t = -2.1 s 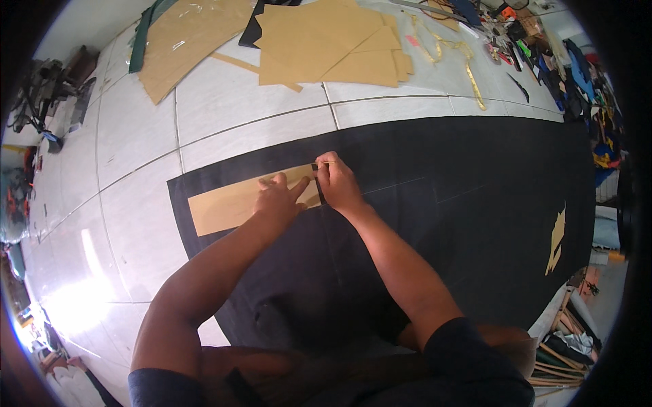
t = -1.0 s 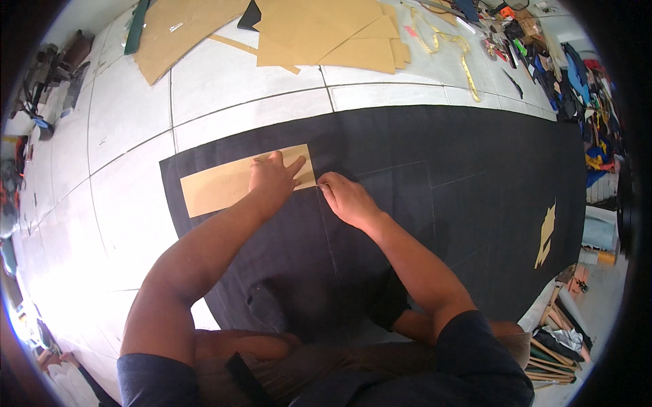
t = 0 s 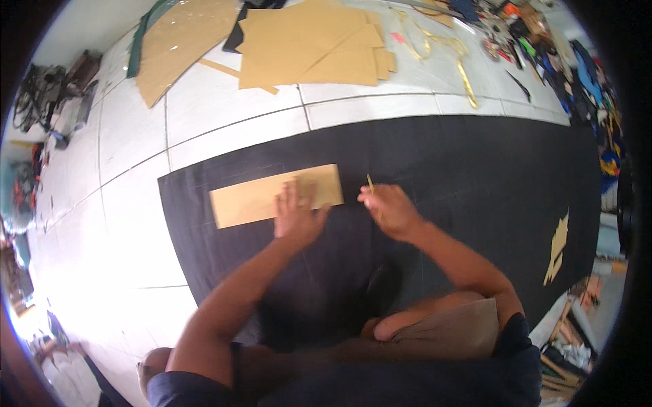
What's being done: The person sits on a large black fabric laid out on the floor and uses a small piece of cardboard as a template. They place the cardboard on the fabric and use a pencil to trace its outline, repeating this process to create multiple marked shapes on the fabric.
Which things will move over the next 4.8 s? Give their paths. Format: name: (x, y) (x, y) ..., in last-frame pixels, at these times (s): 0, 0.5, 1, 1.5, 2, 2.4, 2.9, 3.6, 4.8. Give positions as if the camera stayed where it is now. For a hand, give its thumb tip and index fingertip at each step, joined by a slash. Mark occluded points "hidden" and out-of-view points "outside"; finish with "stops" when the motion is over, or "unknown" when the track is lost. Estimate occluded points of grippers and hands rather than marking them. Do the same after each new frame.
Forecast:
rectangular tan cardboard template: (275, 194) (357, 166) (345, 172) (346, 170) (346, 170) (343, 170) (346, 169) (347, 168) (344, 172)
thin yellow pencil: (371, 187) (400, 174) (389, 179) (391, 179) (389, 178) (394, 173) (422, 153) (425, 144) (428, 146)
left hand: (326, 206)/(310, 181) (292, 189)/(291, 179) (287, 193)/(281, 170) (289, 194)/(282, 172) (288, 196)/(281, 175) (280, 197)/(274, 176) (276, 195)/(272, 173) (279, 195)/(273, 174) (282, 200)/(274, 178)
right hand: (369, 207)/(364, 198) (389, 180)/(390, 169) (380, 185)/(379, 175) (381, 186)/(379, 174) (380, 187)/(379, 173) (384, 179)/(385, 165) (403, 166)/(411, 148) (402, 162)/(415, 143) (403, 165)/(416, 145)

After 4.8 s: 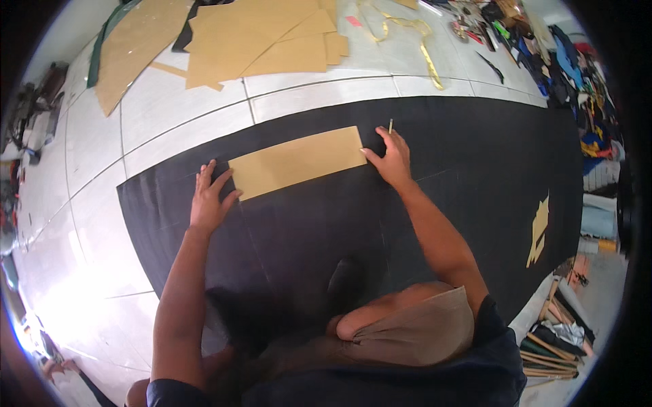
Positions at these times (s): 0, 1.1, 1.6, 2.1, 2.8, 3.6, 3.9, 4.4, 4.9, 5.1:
rectangular tan cardboard template: (297, 161) (301, 157) (302, 157) (302, 157) (299, 158) (310, 147) (314, 151) (304, 161) stops
thin yellow pencil: (391, 129) (394, 132) (395, 133) (396, 133) (407, 139) (414, 140) (426, 135) (365, 154) (359, 147) (361, 146)
left hand: (238, 193)/(229, 171) (244, 187)/(234, 164) (245, 188)/(236, 163) (246, 188)/(236, 162) (265, 185)/(248, 153) (261, 157)/(261, 148) (267, 176)/(272, 165) (238, 180)/(232, 160) (243, 187)/(234, 160) (243, 187)/(234, 160)
right hand: (365, 150)/(378, 128) (368, 147)/(383, 125) (369, 148)/(383, 125) (370, 148)/(384, 125) (387, 144)/(399, 128) (396, 146)/(405, 130) (406, 136)/(414, 127) (358, 172)/(357, 155) (356, 166)/(351, 150) (356, 165)/(352, 149)

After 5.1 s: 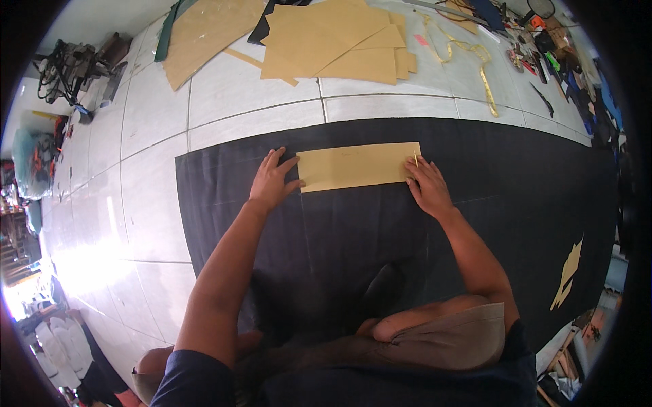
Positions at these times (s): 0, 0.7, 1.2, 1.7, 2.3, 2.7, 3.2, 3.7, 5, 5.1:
thin yellow pencil: (417, 163) (449, 150) (448, 147) (450, 147) (450, 146) (450, 146) (449, 145) (454, 149) (441, 152) (407, 146)
right hand: (410, 180)/(408, 164) (420, 169)/(441, 145) (418, 166)/(440, 143) (419, 164)/(442, 144) (417, 165)/(441, 143) (416, 166)/(441, 143) (417, 166)/(441, 143) (422, 166)/(445, 144) (423, 146)/(430, 137) (399, 139)/(393, 138)

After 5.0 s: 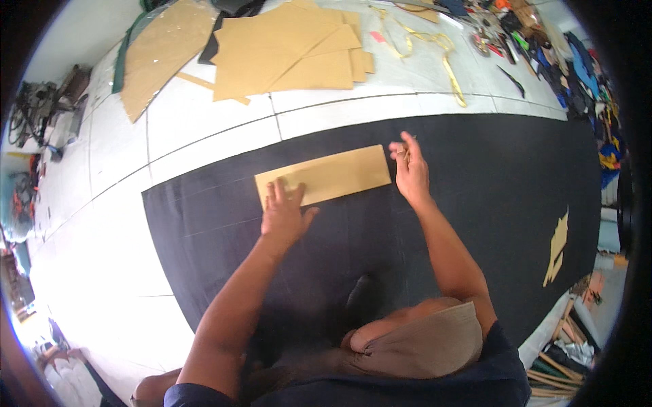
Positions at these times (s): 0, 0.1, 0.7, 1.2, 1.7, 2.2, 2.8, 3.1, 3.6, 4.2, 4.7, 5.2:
thin yellow pencil: (406, 153) (370, 152) (268, 172) (296, 165) (318, 159) (370, 146) (391, 141) (392, 144) (385, 147) (386, 163) (393, 189) (410, 181)
left hand: (314, 210)/(298, 183) (314, 214)/(297, 184) (323, 224)/(302, 190) (324, 220)/(301, 187) (316, 202)/(305, 178) (311, 199)/(307, 172) (316, 193)/(325, 167) (345, 193)/(348, 162) (354, 190)/(357, 163) stops
right hand: (387, 149)/(394, 138) (359, 146)/(354, 145) (262, 171)/(260, 170) (289, 166)/(289, 164) (315, 160)/(314, 159) (361, 147)/(362, 146) (381, 142)/(381, 141) (385, 142)/(385, 144) (383, 147)/(383, 145) (386, 168)/(385, 162) (392, 189)/(391, 183) (399, 183)/(399, 177)

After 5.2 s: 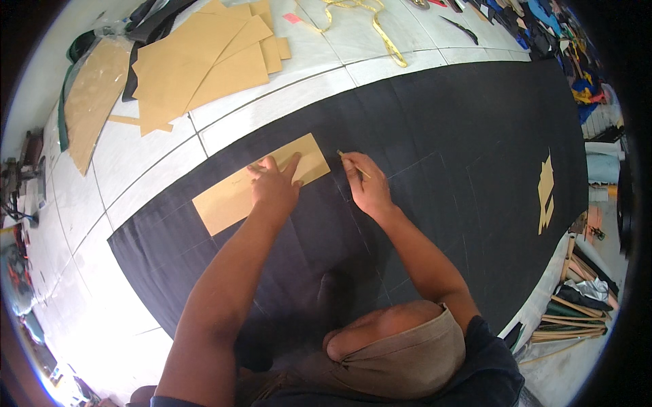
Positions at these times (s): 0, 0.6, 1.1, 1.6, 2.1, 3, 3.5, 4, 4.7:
rectangular tan cardboard template: (261, 182) (381, 147) (376, 154) (379, 150) (383, 146) (373, 134) (377, 154) stops
thin yellow pencil: (354, 165) (418, 165) (410, 171) (410, 167) (446, 124) (422, 129) (421, 144) (425, 143) (441, 143)
left hand: (300, 184)/(292, 154) (302, 266)/(273, 233) (292, 269)/(268, 241) (298, 266)/(268, 231) (299, 248)/(278, 217) (294, 255)/(264, 225) (391, 192)/(366, 170) stops
right hand: (342, 170)/(342, 162) (400, 167)/(406, 159) (400, 170)/(405, 164) (396, 166)/(403, 160) (428, 137)/(438, 132) (408, 139)/(416, 134) (407, 154)/(414, 149) (411, 151)/(417, 145) (423, 152)/(426, 145)

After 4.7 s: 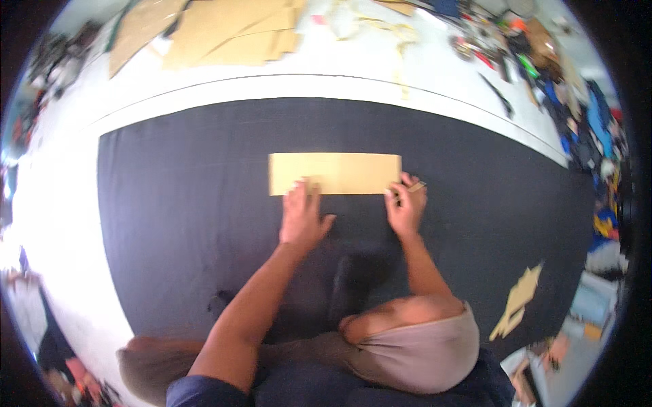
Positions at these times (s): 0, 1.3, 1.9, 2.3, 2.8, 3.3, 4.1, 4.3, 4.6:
thin yellow pencil: (412, 191) (413, 185) (419, 183) stops
left hand: (331, 215)/(314, 183) (319, 220)/(305, 187) (326, 217)/(311, 184) stops
right hand: (388, 193)/(394, 187) (393, 186)/(401, 176) (398, 185)/(405, 175) (401, 184)/(408, 175) (402, 183)/(409, 174) (401, 183)/(409, 174) (397, 184)/(406, 176) (396, 183)/(405, 175) (406, 180)/(411, 173)

